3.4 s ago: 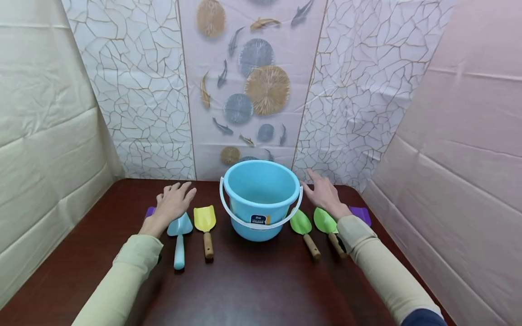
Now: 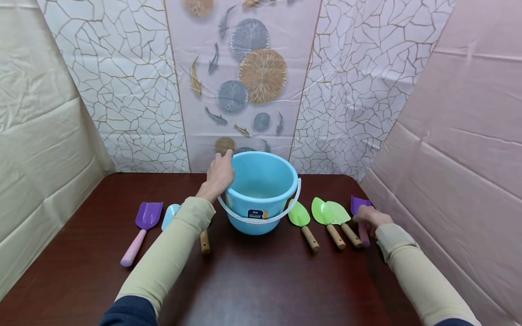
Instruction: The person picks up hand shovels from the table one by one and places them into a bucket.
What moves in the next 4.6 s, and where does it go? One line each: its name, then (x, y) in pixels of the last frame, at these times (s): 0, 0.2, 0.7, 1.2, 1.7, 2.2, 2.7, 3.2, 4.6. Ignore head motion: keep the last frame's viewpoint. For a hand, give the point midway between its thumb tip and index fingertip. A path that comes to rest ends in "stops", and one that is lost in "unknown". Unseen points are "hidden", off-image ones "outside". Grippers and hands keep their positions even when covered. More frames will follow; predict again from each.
purple shovel with pink handle: (361, 213) (362, 212) (363, 213) (361, 204) (352, 196) (344, 186) (338, 177) (333, 169) (320, 158)
right hand: (363, 222) (362, 224) (366, 221) (364, 212) (357, 204) (350, 192) (346, 183) (340, 175) (325, 164)

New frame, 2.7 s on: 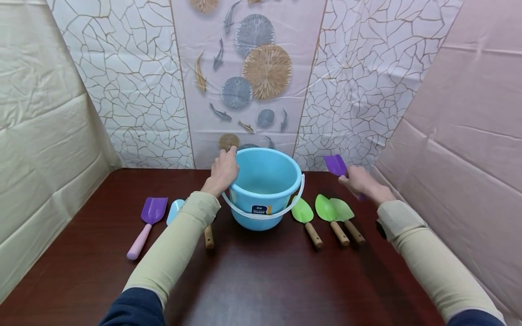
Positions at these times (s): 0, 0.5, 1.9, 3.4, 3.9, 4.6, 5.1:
purple shovel with pink handle: (343, 174) (337, 167) (324, 155) (298, 157) (292, 159) (287, 163) (284, 165)
right hand: (351, 181) (345, 172) (330, 161) (306, 162) (300, 162) (296, 165) (295, 166)

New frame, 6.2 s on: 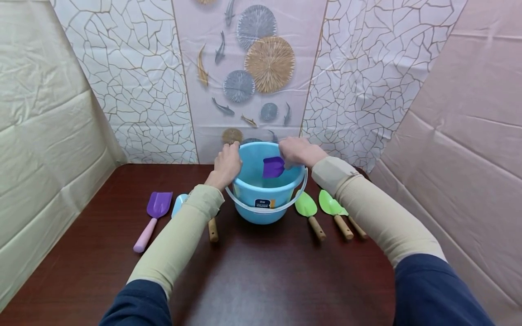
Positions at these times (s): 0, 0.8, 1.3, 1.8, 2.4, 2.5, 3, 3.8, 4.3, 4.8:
purple shovel with pink handle: (283, 165) (282, 168) (281, 170) (280, 173) (280, 177) (280, 177) (279, 179) (278, 180) (283, 178) (283, 178)
right hand: (292, 163) (291, 165) (290, 166) (290, 168) (288, 170) (287, 171) (285, 171) (283, 172) (274, 165) (292, 140)

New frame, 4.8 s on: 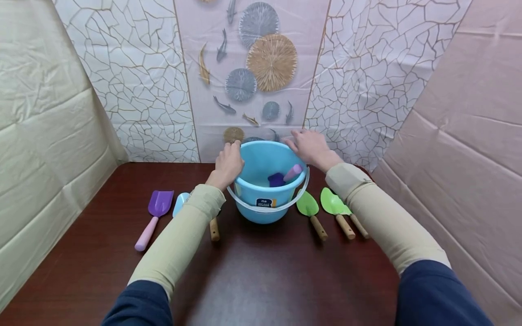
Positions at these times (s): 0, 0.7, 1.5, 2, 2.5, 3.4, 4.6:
right hand: (294, 139) (330, 156) (351, 177) (356, 188) (357, 196) (357, 207) (361, 219)

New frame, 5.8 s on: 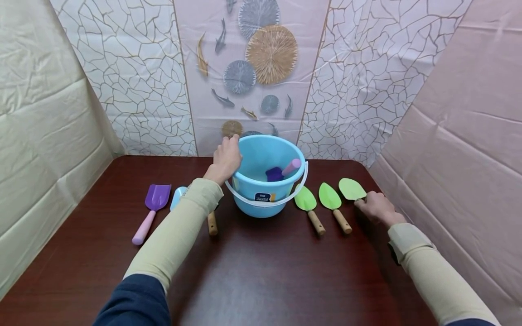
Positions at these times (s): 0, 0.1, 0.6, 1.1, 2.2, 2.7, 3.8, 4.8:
pale green trowel with wooden handle: (360, 199) (360, 198) (358, 193) (355, 188) (352, 177) (351, 173) (347, 167) (339, 159)
right hand: (367, 206) (367, 205) (365, 198) (363, 192) (359, 182) (357, 179) (354, 173) (347, 165)

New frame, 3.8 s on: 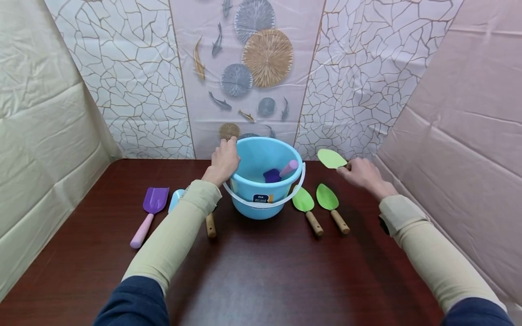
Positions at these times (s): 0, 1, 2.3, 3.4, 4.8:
pale green trowel with wooden handle: (343, 168) (335, 160) (322, 150) (301, 152) (290, 156)
right hand: (350, 173) (343, 166) (330, 156) (314, 155) (303, 155)

